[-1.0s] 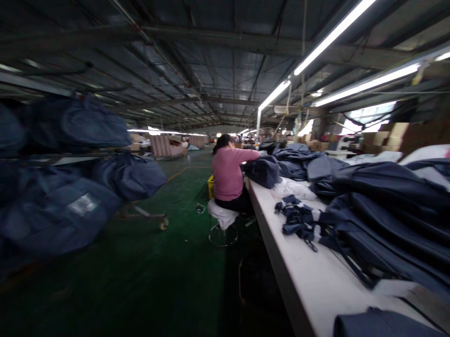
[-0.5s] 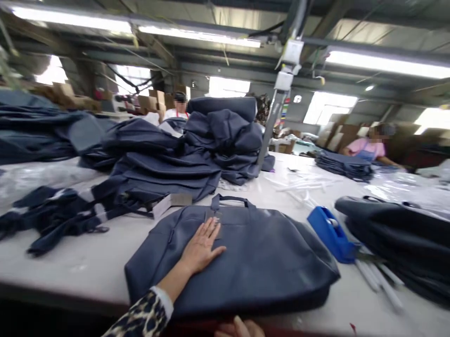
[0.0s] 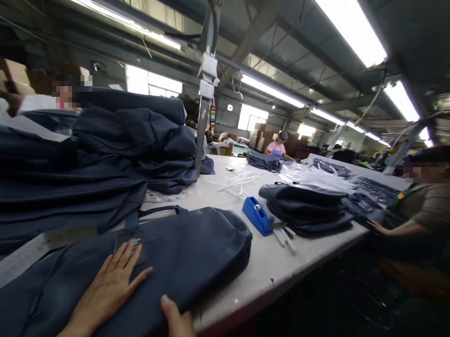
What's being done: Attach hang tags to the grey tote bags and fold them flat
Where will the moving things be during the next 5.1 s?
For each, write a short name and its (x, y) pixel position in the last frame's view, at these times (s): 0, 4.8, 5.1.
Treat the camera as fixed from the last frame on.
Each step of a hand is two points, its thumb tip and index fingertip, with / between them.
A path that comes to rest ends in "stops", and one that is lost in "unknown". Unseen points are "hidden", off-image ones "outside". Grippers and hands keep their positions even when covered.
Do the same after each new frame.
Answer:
grey tote bag: (137, 270) (273, 180) (273, 180)
grey tote bag: (63, 201) (63, 201) (88, 219)
right hand: (170, 293)/(169, 300) (203, 261)/(201, 251) (211, 248)/(206, 241)

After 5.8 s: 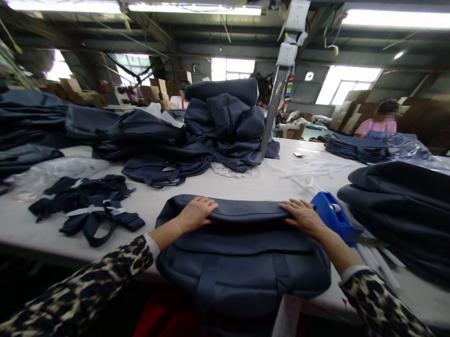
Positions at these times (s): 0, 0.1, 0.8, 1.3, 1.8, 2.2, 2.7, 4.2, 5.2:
grey tote bag: (243, 257) (244, 254) (242, 245) (245, 251) (246, 260) (259, 141) (245, 238) (234, 234) (236, 238)
left hand: (217, 220)/(218, 209) (212, 213)/(212, 208) (218, 205)/(210, 206) (219, 206)/(214, 202) (220, 201)/(212, 200) (219, 108)/(207, 99) (201, 268)/(204, 269) (249, 264)/(261, 239) (248, 260)/(258, 239)
right hand: (284, 219)/(280, 207) (281, 212)/(278, 207) (267, 206)/(273, 207) (266, 206)/(268, 202) (271, 208)/(275, 207) (315, 126)/(323, 122) (292, 273)/(289, 281) (251, 174)/(255, 174) (241, 212)/(246, 212)

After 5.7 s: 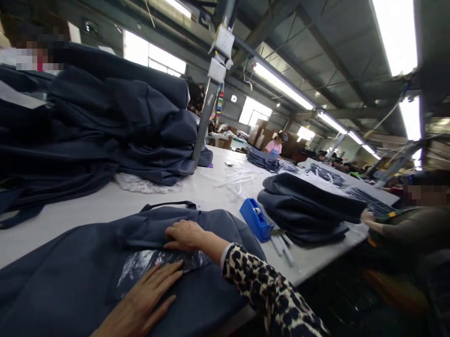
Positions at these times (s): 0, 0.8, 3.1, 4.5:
grey tote bag: (141, 276) (169, 257) (140, 287) (160, 287)
left hand: (171, 299)/(185, 274) (172, 248)/(169, 243) unknown
right hand: (162, 252)/(170, 244) (169, 235)/(169, 235) (161, 284)/(163, 265) outside

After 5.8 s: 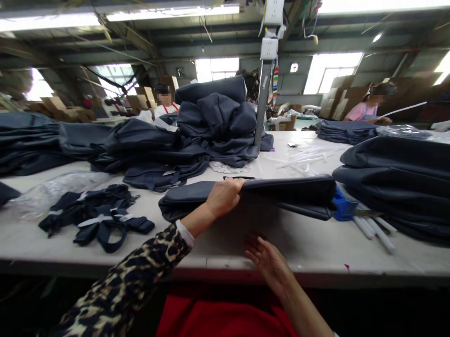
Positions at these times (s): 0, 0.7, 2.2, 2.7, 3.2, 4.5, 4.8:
grey tote bag: (247, 197) (245, 165) (258, 242) (248, 234) stops
bunch of hang tags: hidden (222, 174) (222, 174) (222, 174) (222, 174) (224, 194) (224, 192)
left hand: (236, 191)/(244, 184) (205, 157)/(207, 156) (234, 264)/(238, 230) (227, 259)/(240, 245) (217, 188)/(212, 187) (223, 195)/(229, 200) (224, 195)/(230, 198)
right hand: (260, 238)/(255, 233) (286, 201)/(282, 200) (272, 278)/(259, 248) unknown

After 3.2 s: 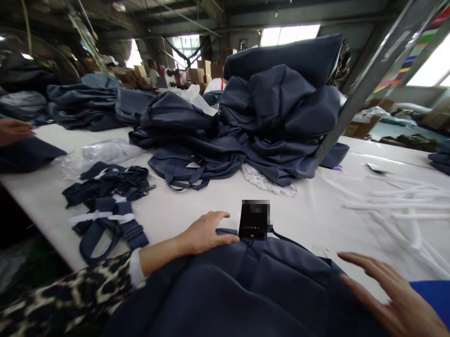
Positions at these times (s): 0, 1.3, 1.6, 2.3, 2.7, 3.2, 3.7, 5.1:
bunch of hang tags: (254, 221) (247, 291) (248, 282) (249, 285) (244, 290) (233, 293) (225, 293) (226, 286)
left hand: (239, 237)/(234, 222) (246, 280)/(254, 279) (248, 279)/(256, 277) (250, 287)/(255, 294) (246, 299)/(251, 294) (235, 296)/(241, 294) (234, 304)/(241, 303) (230, 303)/(241, 277)

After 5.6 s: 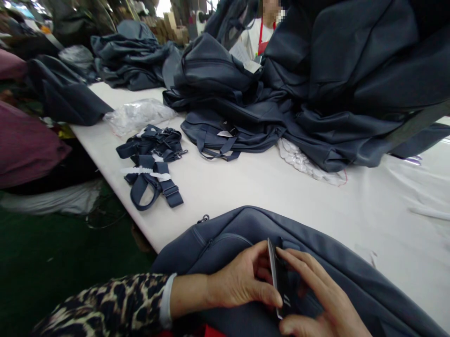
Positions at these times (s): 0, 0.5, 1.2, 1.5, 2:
bunch of hang tags: (277, 278) (294, 269) (293, 264) (294, 264) (309, 254)
left hand: (284, 314)/(286, 261) (305, 329)/(282, 257) (306, 320)/(285, 261) (305, 317)/(283, 259) (283, 263)/(286, 259)
right hand: (278, 319)/(280, 254) (306, 274)/(290, 251) (296, 282)/(288, 249) (299, 280)/(287, 253) (316, 267)/(303, 268)

